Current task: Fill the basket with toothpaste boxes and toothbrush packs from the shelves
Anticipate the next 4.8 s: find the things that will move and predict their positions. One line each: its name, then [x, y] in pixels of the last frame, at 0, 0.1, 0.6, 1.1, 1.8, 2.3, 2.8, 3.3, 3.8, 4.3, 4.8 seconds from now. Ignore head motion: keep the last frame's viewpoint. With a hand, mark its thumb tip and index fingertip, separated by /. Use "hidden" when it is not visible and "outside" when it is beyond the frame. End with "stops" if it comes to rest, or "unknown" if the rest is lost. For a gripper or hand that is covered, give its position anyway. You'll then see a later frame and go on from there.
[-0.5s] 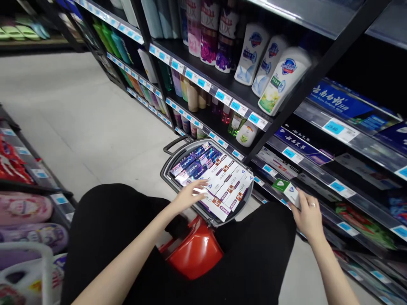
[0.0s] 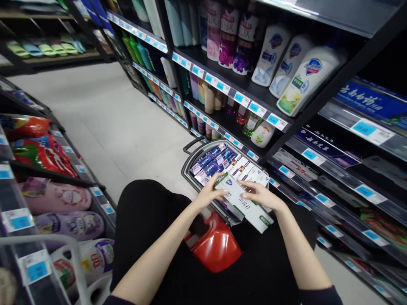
white and green toothpaste box: [244, 202] [238, 205] [227, 184] [237, 183] [235, 185] [234, 188] [233, 185] [234, 187] [233, 189] [235, 188] [236, 185]
left hand: [229, 191]/[227, 176] [223, 186]/[222, 179] [213, 174]/[208, 174] [221, 182]/[218, 182] [220, 179]/[217, 178] [217, 178]/[217, 179] [217, 181]/[216, 180] [220, 182]/[219, 181] [218, 176]/[217, 181] [219, 176]/[220, 180] [224, 190]/[221, 176]
right hand: [243, 195]/[237, 182] [246, 195]/[240, 184] [255, 186]/[250, 185] [262, 181]/[257, 182] [265, 181]/[259, 180] [263, 181]/[258, 179] [258, 186]/[257, 183] [258, 185]/[257, 183] [262, 181]/[257, 180] stops

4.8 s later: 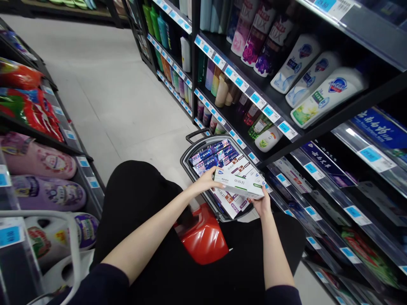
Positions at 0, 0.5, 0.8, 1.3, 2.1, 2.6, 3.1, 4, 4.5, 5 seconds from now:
white and green toothpaste box: [238, 183] [237, 184] [237, 186] [217, 156] [214, 162] [220, 159] [221, 160] [221, 161] [217, 163] [217, 163]
white and green toothpaste box: hidden hidden hidden hidden hidden hidden hidden hidden [332, 202] [321, 199]
left hand: [225, 186]/[224, 172] [226, 176]/[219, 173] [225, 182]/[221, 184] [208, 165]/[204, 159] [210, 172]/[208, 160] [218, 169]/[218, 157] [217, 171]/[216, 159] [209, 174]/[212, 163] [195, 192]/[192, 187] [201, 200]/[199, 193]
right hand: [262, 184]/[257, 183] [264, 184]/[254, 186] [268, 184]/[259, 189] [268, 183]/[257, 184] [224, 205]/[228, 191] [222, 207]/[227, 193] [223, 207]/[228, 195] [222, 205]/[228, 195] [302, 192]/[305, 195] [321, 204]/[325, 200]

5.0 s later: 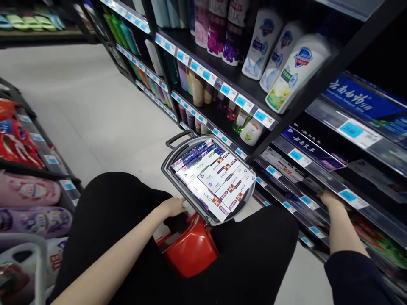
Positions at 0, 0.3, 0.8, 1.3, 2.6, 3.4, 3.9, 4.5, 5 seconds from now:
white and green toothpaste box: [316, 186] [321, 193] [301, 217] [191, 198] [212, 199] [212, 198] [216, 191] [214, 189] [202, 187]
left hand: [185, 208]/[184, 200] [184, 208]/[183, 199] [185, 213]/[177, 218] [178, 218]/[204, 219] [197, 203]/[205, 209] [197, 212]/[206, 204] [201, 209]/[200, 191] [199, 208]/[200, 187] [192, 186]/[192, 190]
right hand: [317, 192]/[321, 187] [320, 198]/[325, 194] [303, 221]/[308, 211] [210, 184]/[200, 180] [234, 185]/[227, 173] [235, 180]/[227, 173] [238, 180]/[232, 172] [236, 183]/[232, 173] [230, 179]/[223, 177]

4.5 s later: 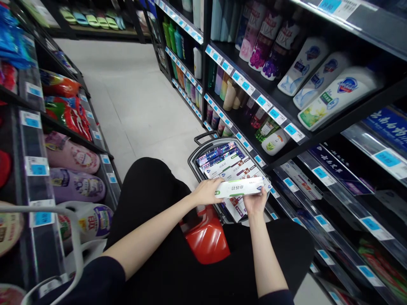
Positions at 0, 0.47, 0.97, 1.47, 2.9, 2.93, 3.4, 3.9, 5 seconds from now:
white and green toothpaste box: [239, 187] [227, 183] [214, 156] [219, 156] [217, 159] stops
white and green toothpaste box: hidden hidden hidden hidden hidden hidden hidden [303, 204] [224, 194]
left hand: [222, 202]/[225, 183] [220, 181]/[216, 184] [210, 153]/[204, 158] [211, 159]/[213, 155] [195, 183]/[195, 180] [195, 184]/[195, 181] [199, 189]/[199, 185] [215, 181]/[219, 178] [217, 187]/[222, 197]
right hand: [262, 186]/[257, 176] [254, 181]/[246, 178] [232, 188]/[235, 185] [231, 187]/[233, 185] unknown

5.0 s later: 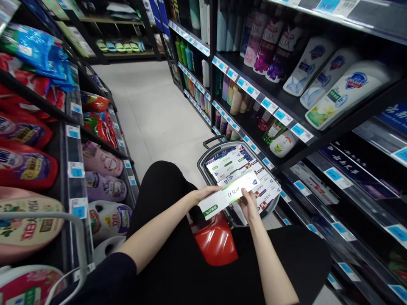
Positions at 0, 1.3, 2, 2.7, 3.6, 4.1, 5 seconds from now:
white and green toothpaste box: [229, 195] [228, 196] [234, 195] [235, 198] [229, 182] [225, 177] [235, 182]
left hand: [223, 188]/[228, 199] [223, 188]/[228, 204] [226, 197]/[232, 200] [224, 193]/[224, 200] [226, 197]/[230, 183] [212, 171]/[216, 168] [216, 177]/[217, 170]
right hand: [243, 189]/[241, 185] [246, 188]/[243, 182] [254, 186]/[247, 181] [260, 187]/[249, 179] [230, 196]/[231, 190] [243, 188]/[244, 186] [257, 184]/[257, 184]

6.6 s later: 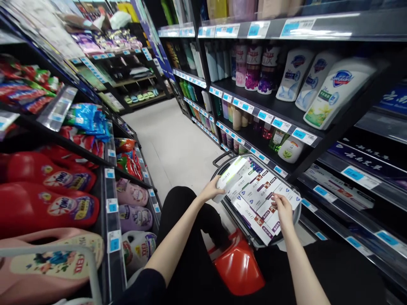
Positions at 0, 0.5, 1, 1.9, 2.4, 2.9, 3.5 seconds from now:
left hand: [226, 191]/[225, 177] [224, 176]/[221, 166] [224, 177]/[225, 168] unknown
right hand: [275, 195]/[273, 196] [263, 201]/[261, 201] [260, 202]/[259, 202] [261, 205]/[261, 204] [261, 205]/[261, 204] [278, 207]/[290, 213] [281, 207]/[286, 214]

